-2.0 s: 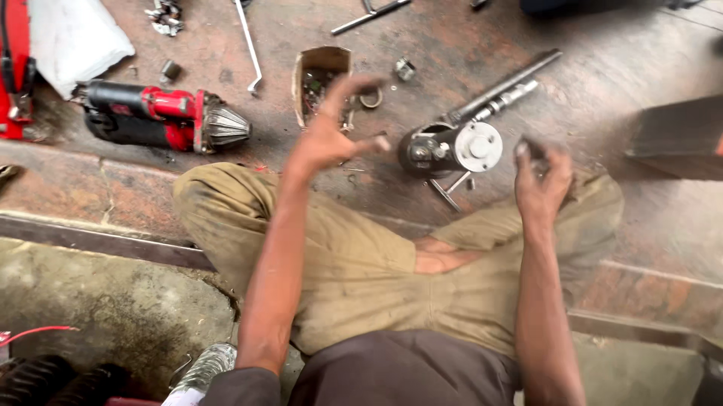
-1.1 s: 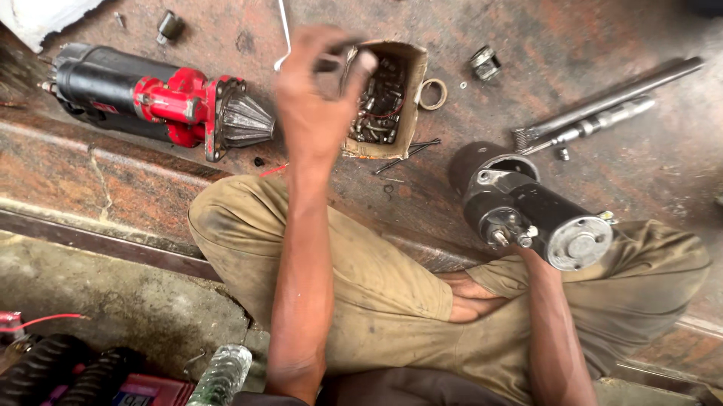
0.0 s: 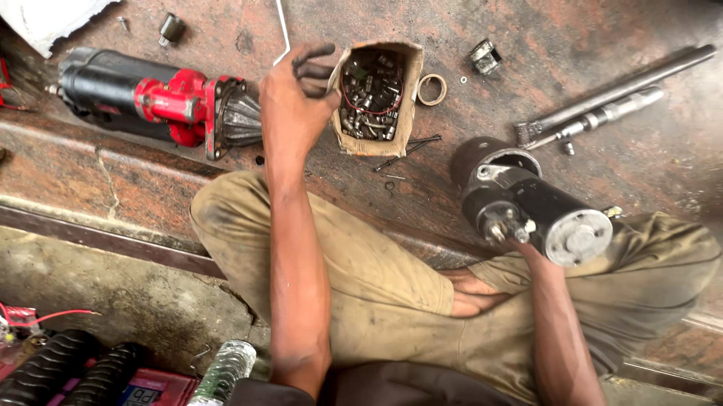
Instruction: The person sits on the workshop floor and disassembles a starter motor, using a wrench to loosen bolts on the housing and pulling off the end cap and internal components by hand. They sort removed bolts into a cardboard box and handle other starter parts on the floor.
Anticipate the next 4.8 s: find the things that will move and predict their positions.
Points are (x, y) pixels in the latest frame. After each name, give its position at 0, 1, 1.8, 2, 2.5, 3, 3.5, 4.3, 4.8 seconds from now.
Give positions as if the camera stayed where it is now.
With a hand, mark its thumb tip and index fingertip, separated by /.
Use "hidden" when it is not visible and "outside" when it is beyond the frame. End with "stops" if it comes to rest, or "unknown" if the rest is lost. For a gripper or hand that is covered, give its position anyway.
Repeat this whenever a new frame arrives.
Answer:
cardboard box of bolts: (376, 97) (404, 72) (381, 91) (380, 92) (385, 95) (390, 91) (389, 91) (386, 96) (371, 93)
left hand: (340, 89)/(329, 48) (373, 59)/(373, 14) (347, 67)/(339, 21) (355, 72)/(338, 29) (360, 78)/(352, 39) (366, 83)/(351, 36) (371, 83)/(354, 35) (360, 94)/(351, 47) (345, 77)/(329, 33)
right hand: (512, 225)/(518, 203) (390, 84)/(388, 63) (383, 177)/(369, 134) (383, 177)/(367, 137) (391, 180)/(374, 143) (386, 157)/(369, 107) (416, 150)/(412, 145) (416, 124)/(410, 94) (406, 207)/(392, 183)

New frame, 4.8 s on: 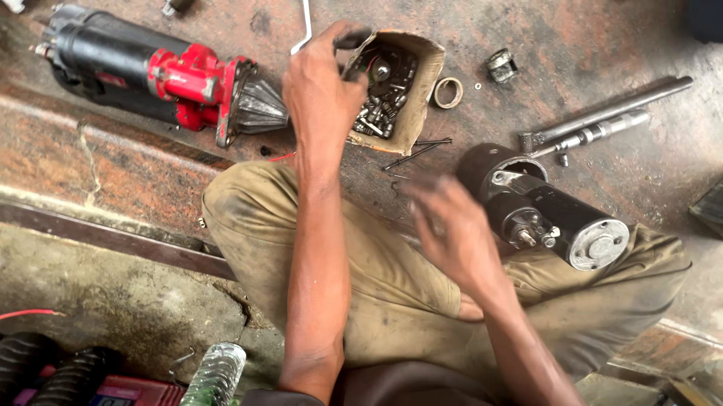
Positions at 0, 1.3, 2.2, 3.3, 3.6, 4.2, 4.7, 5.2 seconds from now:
cardboard box of bolts: (392, 90) (377, 101) stops
long black through bolt: (408, 157) (408, 157) hidden (583, 283) (661, 322) (648, 293) (642, 295) (637, 288)
left hand: (359, 72)/(348, 25) (409, 72)/(394, 37) (344, 128)/(334, 102) (551, 285)/(550, 281) (502, 249)/(497, 218) (431, 151)/(425, 122) (432, 153)/(425, 123) (436, 155)/(430, 123)
right hand: (417, 208)/(406, 182) (515, 235)/(528, 218) (453, 211)/(461, 191) (587, 286)/(601, 288) (708, 299)/(701, 298) (697, 276)/(690, 269) (683, 270)/(685, 271) (684, 271)/(678, 264)

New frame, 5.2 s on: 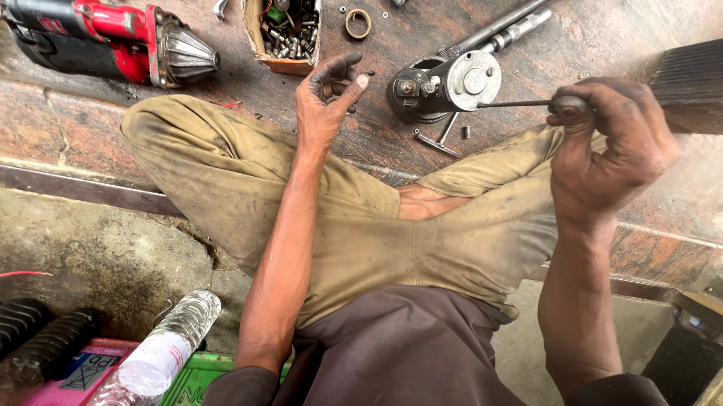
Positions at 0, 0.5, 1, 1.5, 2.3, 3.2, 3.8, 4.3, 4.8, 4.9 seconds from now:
long black through bolt: (517, 104) (491, 105) hidden hidden hidden hidden hidden hidden hidden hidden
left hand: (366, 82)/(356, 57) (367, 82)/(357, 58) (363, 80)/(355, 57) (355, 76)/(346, 56) (353, 73)/(348, 54) (372, 67)/(379, 49) (374, 75)/(378, 53) (380, 82)/(381, 56) stops
right hand: (575, 94)/(569, 91) (506, 105)/(505, 98) (469, 94)/(495, 109) (471, 105)/(496, 114) (487, 116)/(508, 102) (428, 104)/(450, 92) (436, 100)/(453, 87) (437, 101)/(445, 86) (438, 106)/(445, 89) (428, 92)/(441, 89)

